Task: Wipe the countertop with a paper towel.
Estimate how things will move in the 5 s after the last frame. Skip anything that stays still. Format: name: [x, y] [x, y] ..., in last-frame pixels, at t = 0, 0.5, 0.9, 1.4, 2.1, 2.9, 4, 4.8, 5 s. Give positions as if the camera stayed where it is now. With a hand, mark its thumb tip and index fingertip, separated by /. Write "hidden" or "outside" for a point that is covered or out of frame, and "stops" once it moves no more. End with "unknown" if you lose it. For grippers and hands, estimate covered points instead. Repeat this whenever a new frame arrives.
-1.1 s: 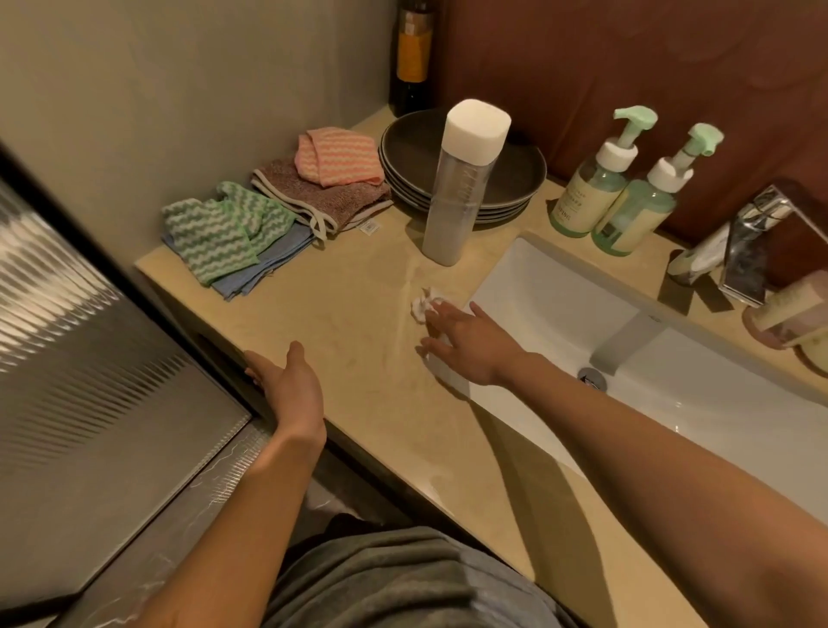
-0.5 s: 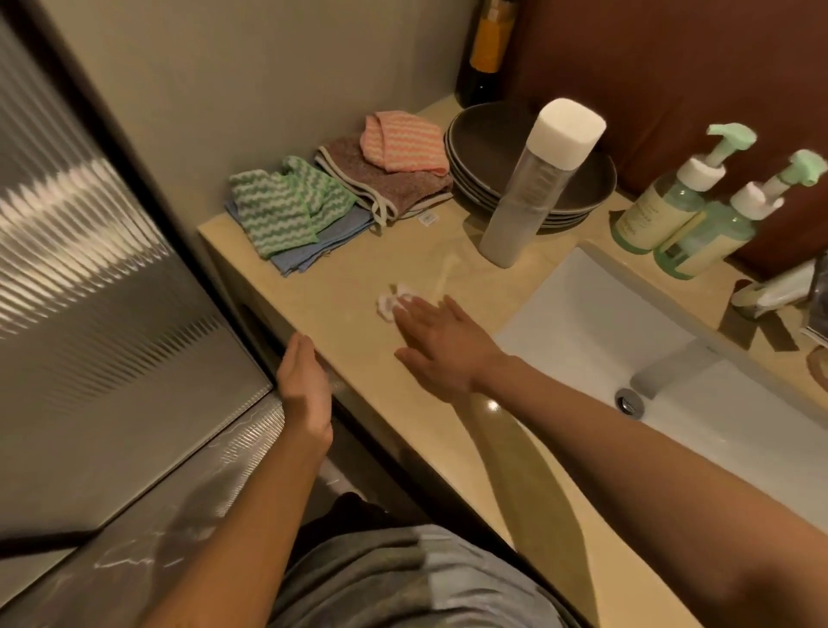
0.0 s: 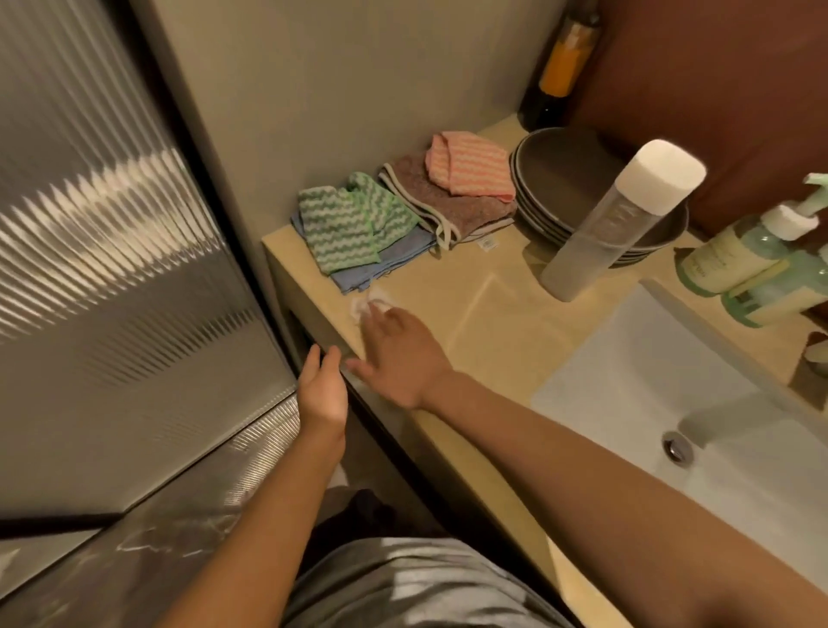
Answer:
small crumpled white paper towel: [370, 306] [513, 261] [382, 323] [521, 329] [529, 367] [474, 439] [592, 587] outside outside
left hand: [333, 347]/[315, 343] [360, 334]/[327, 327] [368, 338]/[338, 328] [386, 373]/[358, 365] [407, 385]/[373, 372] [432, 384]/[390, 347] [657, 540]/[666, 498] [773, 619]/[767, 572] outside/[776, 580]
right hand: [349, 358]/[366, 306] [482, 296]/[506, 263] [375, 380]/[383, 334] [515, 374]/[516, 332] [543, 423]/[537, 387] [477, 486]/[471, 460] outside/[576, 603] outside outside

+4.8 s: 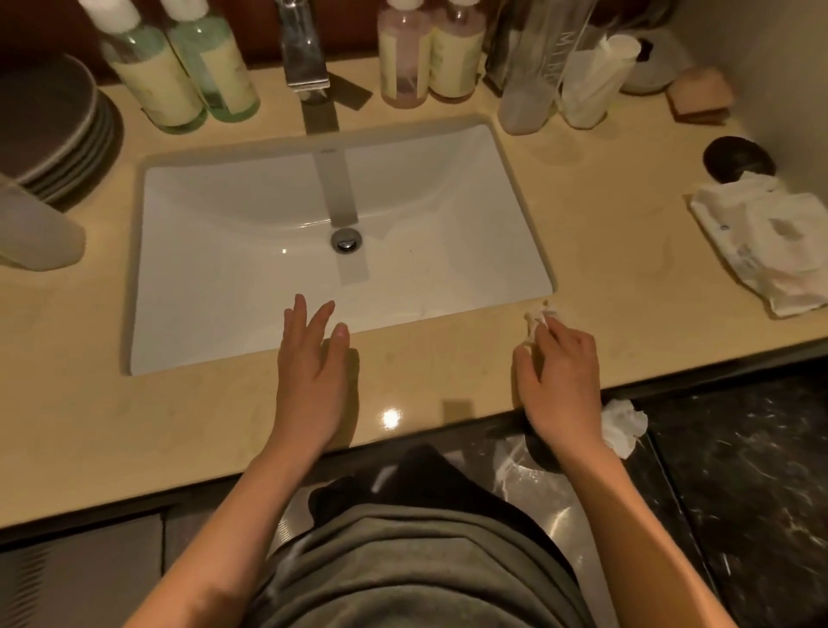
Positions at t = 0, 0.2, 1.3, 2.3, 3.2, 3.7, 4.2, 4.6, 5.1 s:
small crumpled white paper towel: [540, 324] [449, 328] [592, 335] [686, 299] [553, 264] [664, 264] [582, 357] [694, 361] [783, 383]
left hand: [338, 323]/[332, 293] [349, 319]/[341, 290] [507, 276]/[503, 251] [547, 254]/[543, 236] [543, 237]/[539, 212] [547, 263]/[544, 239] [567, 287]/[566, 264] [628, 302]/[631, 286] [804, 341]/[801, 362]
right hand: [525, 346]/[532, 325] [448, 363]/[440, 345] [622, 342]/[608, 325] [697, 303]/[685, 302] [570, 272]/[556, 267] [672, 278]/[663, 269] [595, 366]/[579, 365] [700, 369]/[690, 356] [788, 393]/[809, 386]

